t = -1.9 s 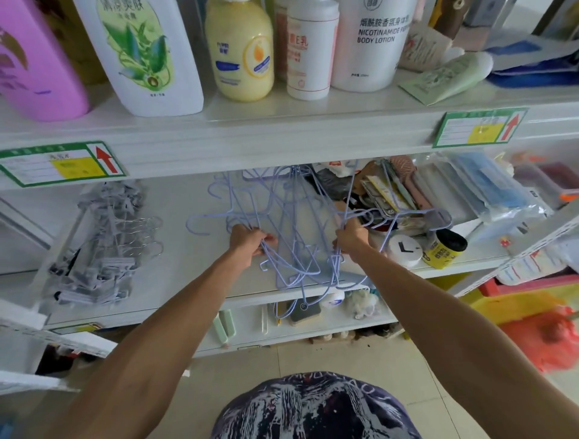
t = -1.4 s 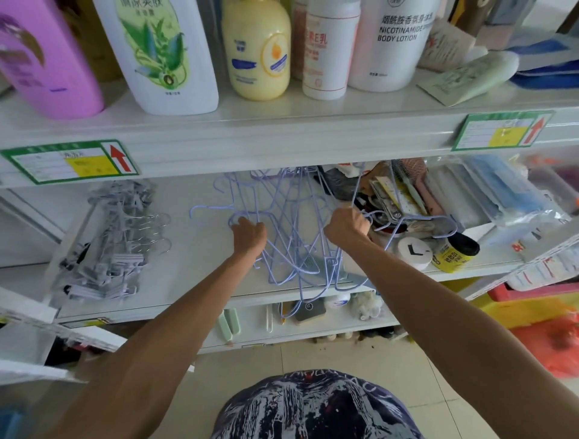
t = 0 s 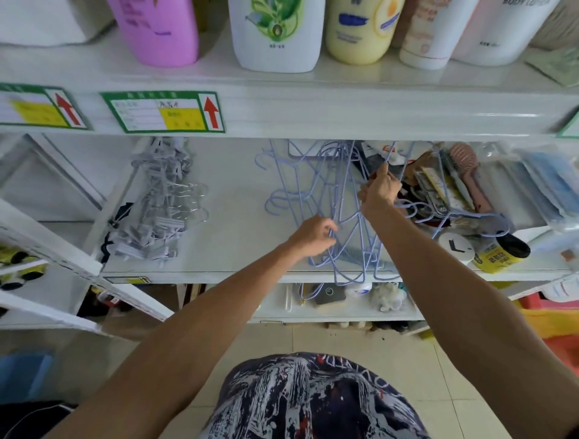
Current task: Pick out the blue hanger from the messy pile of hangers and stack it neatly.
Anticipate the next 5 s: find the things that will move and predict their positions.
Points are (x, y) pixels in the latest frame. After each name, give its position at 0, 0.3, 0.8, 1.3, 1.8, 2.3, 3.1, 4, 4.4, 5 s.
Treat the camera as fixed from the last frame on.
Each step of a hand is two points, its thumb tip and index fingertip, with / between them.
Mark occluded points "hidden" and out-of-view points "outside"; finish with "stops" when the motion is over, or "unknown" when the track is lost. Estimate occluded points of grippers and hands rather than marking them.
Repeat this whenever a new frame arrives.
blue wire hanger: hidden (304, 196) (243, 195) (253, 196) (255, 200) (253, 202) (237, 193) (252, 208) stops
tangled bunch of blue hangers: (348, 206) (353, 208) (349, 206) (348, 207) (353, 205) (350, 204) (356, 207) stops
left hand: (332, 238)/(333, 233) (292, 201)/(296, 210) (231, 218)/(232, 231) (236, 219)/(235, 232) (243, 231)/(243, 242) (243, 233)/(243, 242) (232, 229)/(231, 239) (240, 240)/(237, 249) (235, 247)/(234, 249) (236, 234)/(234, 246)
right hand: (384, 167)/(377, 181) (336, 181)/(330, 191) (304, 220)/(311, 221) (335, 218)/(337, 213) (383, 193)/(377, 212) (348, 213)/(359, 208) (320, 216)/(326, 234) (362, 239)/(360, 247) (347, 214)/(362, 218) (347, 202)/(340, 217)

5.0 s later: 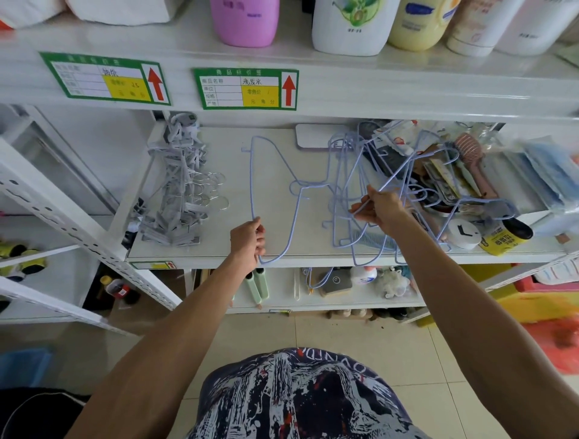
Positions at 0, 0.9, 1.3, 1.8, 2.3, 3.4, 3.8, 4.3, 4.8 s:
blue wire hanger: (277, 194) (277, 193) (276, 190) (278, 182) (285, 182) (316, 179) (317, 184) (292, 177) (266, 178)
blue wire hanger: hidden (329, 176) (304, 185) (266, 178) (273, 179) (305, 175) (305, 183) (280, 170) (255, 171)
tangled bunch of blue hangers: (380, 195) (394, 195) (386, 196) (386, 196) (386, 196) (393, 189) (392, 189) (381, 192) (370, 193)
left hand: (260, 220)/(260, 230) (266, 219)/(269, 227) (294, 207)/(280, 222) (292, 210)/(292, 214) (289, 211)/(294, 212) (315, 204)/(322, 203) (320, 216)/(323, 213) (275, 202)/(285, 201) (248, 202)/(257, 200)
right hand: (367, 188)/(362, 202) (333, 199)/(333, 215) (314, 226)/(308, 223) (317, 227)/(307, 216) (383, 235)/(384, 232) (372, 204)/(367, 204) (373, 188)/(369, 202) (381, 203)/(380, 216) (364, 195)/(374, 201)

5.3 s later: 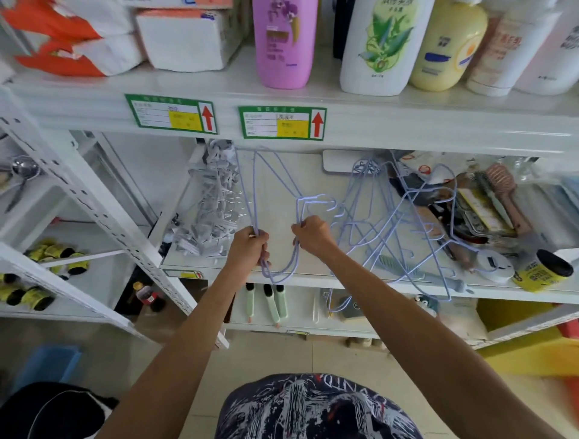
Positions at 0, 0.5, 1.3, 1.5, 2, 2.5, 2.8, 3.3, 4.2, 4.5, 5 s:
blue wire hanger: (277, 209) (280, 220) (296, 207) (302, 212) (297, 201) (297, 212) (296, 211) (294, 209) (300, 212) (294, 214) (285, 213)
blue wire hanger: (272, 205) (279, 217) (294, 204) (301, 210) (297, 199) (297, 210) (295, 208) (294, 206) (299, 209) (293, 211) (284, 210)
left hand: (268, 238)/(269, 238) (263, 248)/(257, 242) (274, 225)/(274, 233) (280, 228)/(278, 235) (276, 225)/(276, 235) (275, 233)/(276, 243) (276, 232)/(278, 242) (275, 230)/(277, 240) (279, 231)/(280, 240) (271, 230)/(270, 236) (265, 231)/(266, 240)
right hand: (296, 228)/(298, 240) (301, 231)/(303, 240) (426, 250)/(445, 246) (424, 241)/(429, 248) (422, 225)/(419, 237) (397, 230)/(404, 235) (385, 223)/(393, 234) (377, 215)/(381, 217) (395, 244)/(403, 255) (406, 241)/(412, 249) (440, 228)/(443, 237)

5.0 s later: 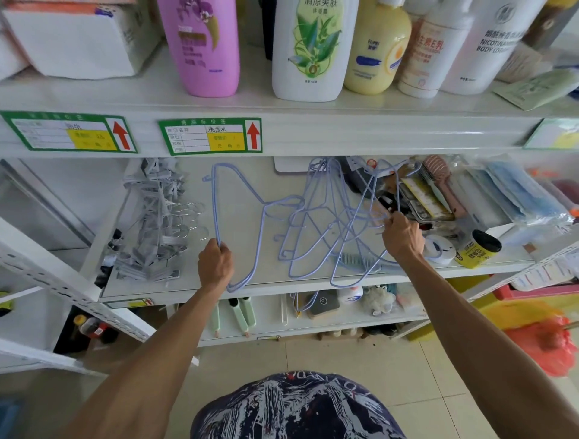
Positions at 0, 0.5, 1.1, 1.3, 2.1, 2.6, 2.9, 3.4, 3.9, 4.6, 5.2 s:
tangled bunch of blue hangers: (346, 219) (349, 222) (371, 219) (377, 221) (390, 223) (361, 228) (346, 232) (346, 233) (349, 230) stops
left hand: (220, 244)/(222, 252) (227, 249)/(219, 243) (358, 229)/(349, 226) (354, 220)/(353, 221) (324, 185)/(325, 196) (273, 216)/(276, 226) (283, 214)/(283, 226) (335, 227)/(332, 241) (354, 238)/(350, 247) (340, 230)/(340, 246) (338, 227)/(338, 241)
right hand: (391, 220)/(394, 229) (407, 218)/(408, 227) (406, 221)/(405, 229) (423, 215)/(421, 225) (428, 198)/(424, 208) (400, 200)/(396, 210) (387, 197)/(382, 208) (377, 164)/(368, 167) (357, 192)/(351, 187) (405, 185)/(397, 161) (390, 174)/(376, 156)

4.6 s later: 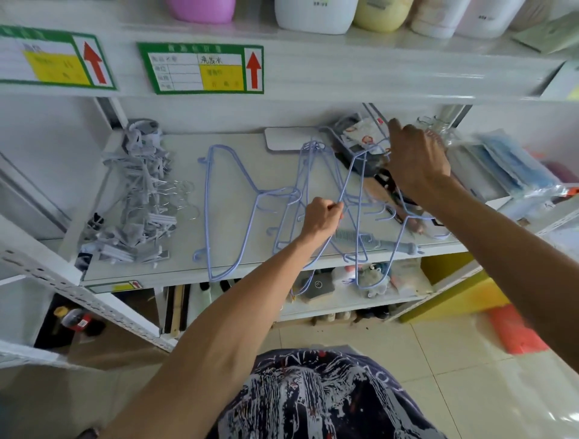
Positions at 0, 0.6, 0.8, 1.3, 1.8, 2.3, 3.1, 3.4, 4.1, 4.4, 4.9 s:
blue wire hanger: hidden hidden hidden hidden hidden hidden (367, 159) (385, 154) (337, 164) (258, 162) (224, 192)
left hand: (339, 205)/(339, 221) (336, 201)/(337, 215) (335, 203)/(335, 216) (330, 189)/(337, 199) (335, 195)/(338, 197) (334, 186)/(336, 195) (330, 184)/(337, 194) (333, 202)/(338, 208) (319, 188)/(318, 189) (220, 180)/(238, 188) (199, 216)/(203, 227)
right hand: (409, 152)/(400, 126) (395, 137)/(379, 118) (391, 136)/(375, 119) (348, 182)/(351, 174) (336, 206)/(333, 201) (337, 195)/(344, 182) (384, 165)/(371, 183) (402, 155)/(381, 167) (359, 179)/(347, 194) (278, 187)/(262, 202) (238, 226)/(223, 239)

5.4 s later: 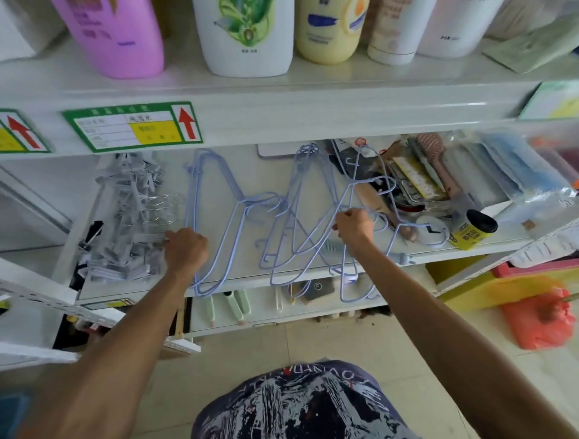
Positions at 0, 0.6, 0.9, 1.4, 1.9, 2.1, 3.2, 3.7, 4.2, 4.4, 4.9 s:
tangled bunch of blue hangers: (330, 217) (347, 217) (349, 217) (353, 215) (345, 216) (344, 215) (350, 216) stops
left hand: (195, 242)/(187, 245) (207, 247)/(192, 241) (312, 242)/(304, 242) (314, 229)/(306, 218) (302, 222)/(304, 224) (291, 241)/(267, 233) (326, 227)/(305, 225) (314, 227)/(316, 237) (310, 223)/(302, 223) (314, 220)/(313, 223) (307, 227)/(314, 233)
right hand: (341, 220)/(333, 227) (384, 221)/(385, 217) (331, 223)/(333, 239) (342, 199)/(340, 211) (340, 192)/(338, 204) (355, 187)/(349, 195) (365, 177)/(371, 189) (366, 163)/(373, 177) (378, 153)/(394, 164) (382, 155)/(400, 164) (391, 167)/(407, 186)

